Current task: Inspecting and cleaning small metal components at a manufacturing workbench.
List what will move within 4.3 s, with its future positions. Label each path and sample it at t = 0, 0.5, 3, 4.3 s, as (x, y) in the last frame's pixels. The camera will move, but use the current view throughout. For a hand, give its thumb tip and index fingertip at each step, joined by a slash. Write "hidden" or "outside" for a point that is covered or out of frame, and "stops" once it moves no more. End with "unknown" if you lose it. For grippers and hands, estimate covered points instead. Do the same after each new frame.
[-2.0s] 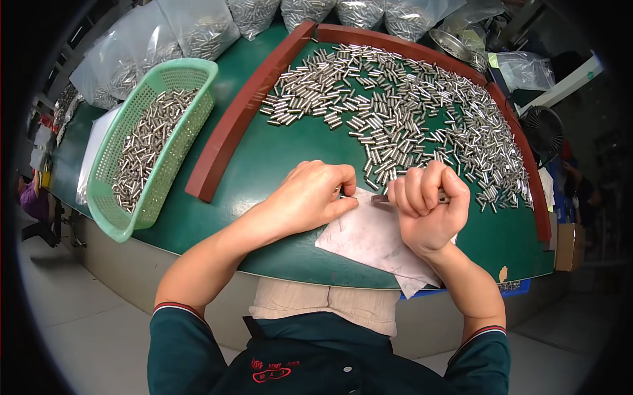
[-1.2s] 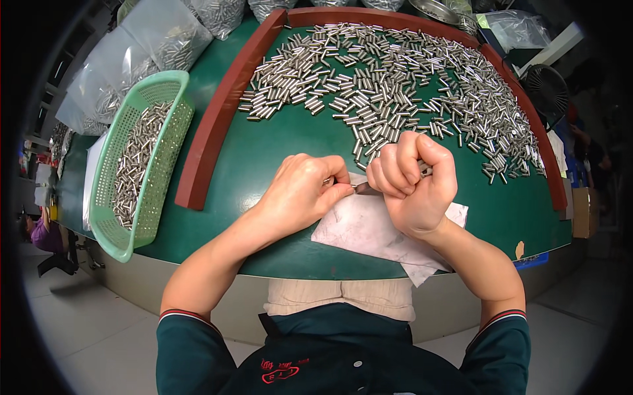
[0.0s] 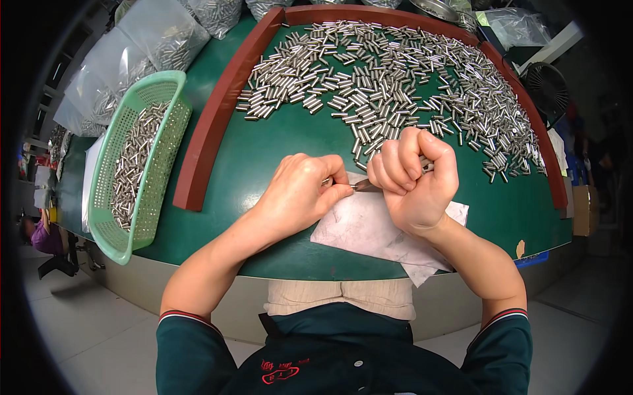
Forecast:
left hand: (344, 190)/(335, 185) (344, 190)/(335, 185) (342, 148)/(328, 143) (334, 137)/(331, 143)
right hand: (419, 131)/(416, 174) (413, 134)/(409, 179) (407, 142)/(406, 183) unknown

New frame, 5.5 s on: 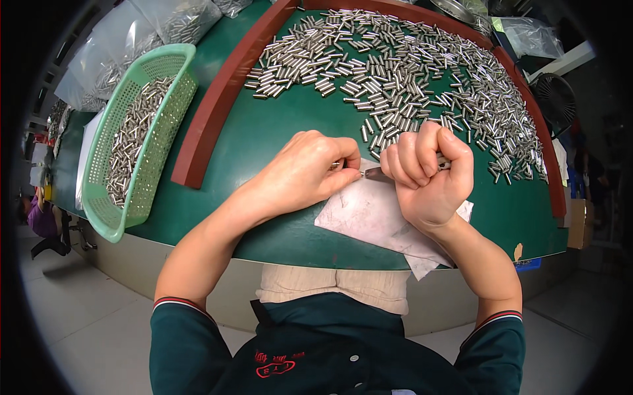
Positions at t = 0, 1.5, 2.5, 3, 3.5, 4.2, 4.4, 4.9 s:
small silver metal tube: (360, 174) (362, 174) (362, 171) (347, 130) hidden hidden hidden hidden
left hand: (353, 174)/(347, 167) (354, 176)/(345, 170) (354, 170)/(343, 166) (341, 125)/(353, 130) (337, 105)/(335, 129) (337, 102)/(340, 116) (334, 110)/(336, 118) (337, 113)/(345, 117)
right hand: (444, 128)/(431, 171) (441, 128)/(429, 170) (424, 126)/(418, 168) (420, 129)/(417, 171) (423, 127)/(418, 169) (424, 125)/(417, 166) (426, 123)/(420, 164) (425, 123)/(422, 161)

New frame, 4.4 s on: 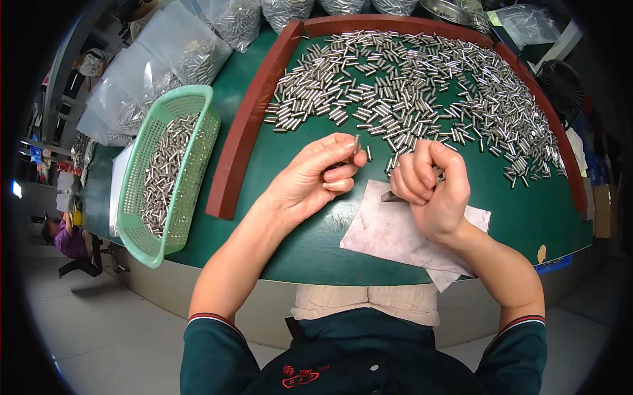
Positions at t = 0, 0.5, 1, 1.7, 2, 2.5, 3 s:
small silver metal tube: hidden hidden (358, 144) (381, 187) (377, 194) stops
left hand: (345, 140)/(348, 148) (348, 142)/(357, 145) (350, 142)/(362, 146) (369, 190)/(367, 184) (372, 199)/(369, 193) unknown
right hand: (431, 142)/(429, 182) (430, 143)/(431, 179) (431, 137)/(432, 177) (451, 147)/(446, 188) (450, 141)/(446, 184) unknown

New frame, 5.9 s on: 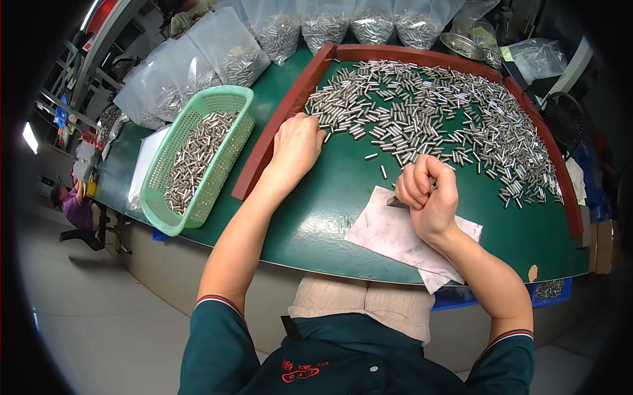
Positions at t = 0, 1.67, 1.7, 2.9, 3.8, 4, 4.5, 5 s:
small silver metal tube: hidden hidden hidden (391, 159) (383, 199) (381, 205) stops
left hand: (317, 132)/(310, 131) (361, 179)/(363, 173) (361, 178)/(364, 172) (386, 163)/(392, 158) (378, 204)/(381, 197) (379, 209)/(378, 199) (377, 206)/(371, 202) (378, 206)/(370, 203)

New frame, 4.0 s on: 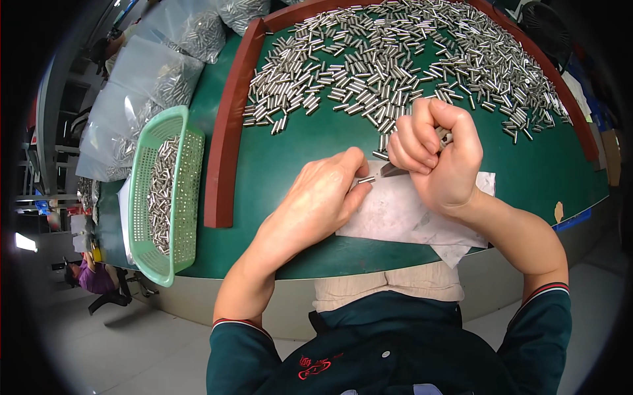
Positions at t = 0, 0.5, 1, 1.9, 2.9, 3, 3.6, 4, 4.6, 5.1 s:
dark metal scraper blade: (393, 170) (387, 176) (386, 177) (389, 184) (408, 146) (408, 146) (406, 154) (406, 156) stops
small silver metal tube: hidden hidden hidden hidden hidden hidden (350, 145) (354, 149) (363, 156) (346, 139)
left hand: (365, 186)/(360, 174) (362, 183)/(353, 180) (363, 182)/(353, 182) (357, 173)/(349, 175) (363, 153)/(351, 146) (357, 151)/(349, 143) (343, 147)/(340, 141) (343, 145)/(341, 140) (363, 156)/(361, 157) (341, 131)/(346, 137)
right hand: (431, 106)/(436, 147) (417, 114)/(426, 157) (419, 114)/(425, 159) (410, 119)/(419, 160) (447, 78)/(454, 113) (447, 78)/(454, 114) (437, 85)/(443, 120) unknown

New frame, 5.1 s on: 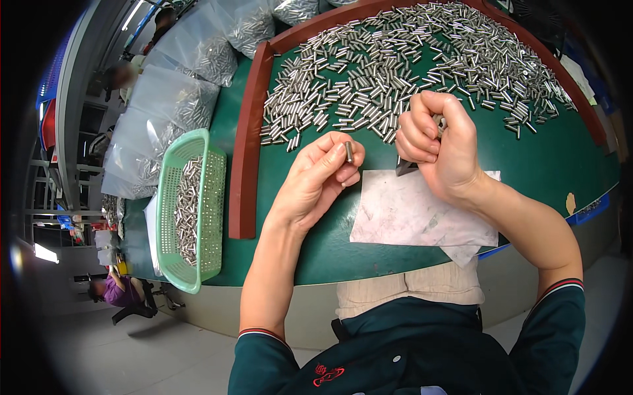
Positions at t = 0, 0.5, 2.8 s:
left hand: (343, 146)/(350, 150) (319, 129)/(335, 141) (343, 140)/(337, 136)

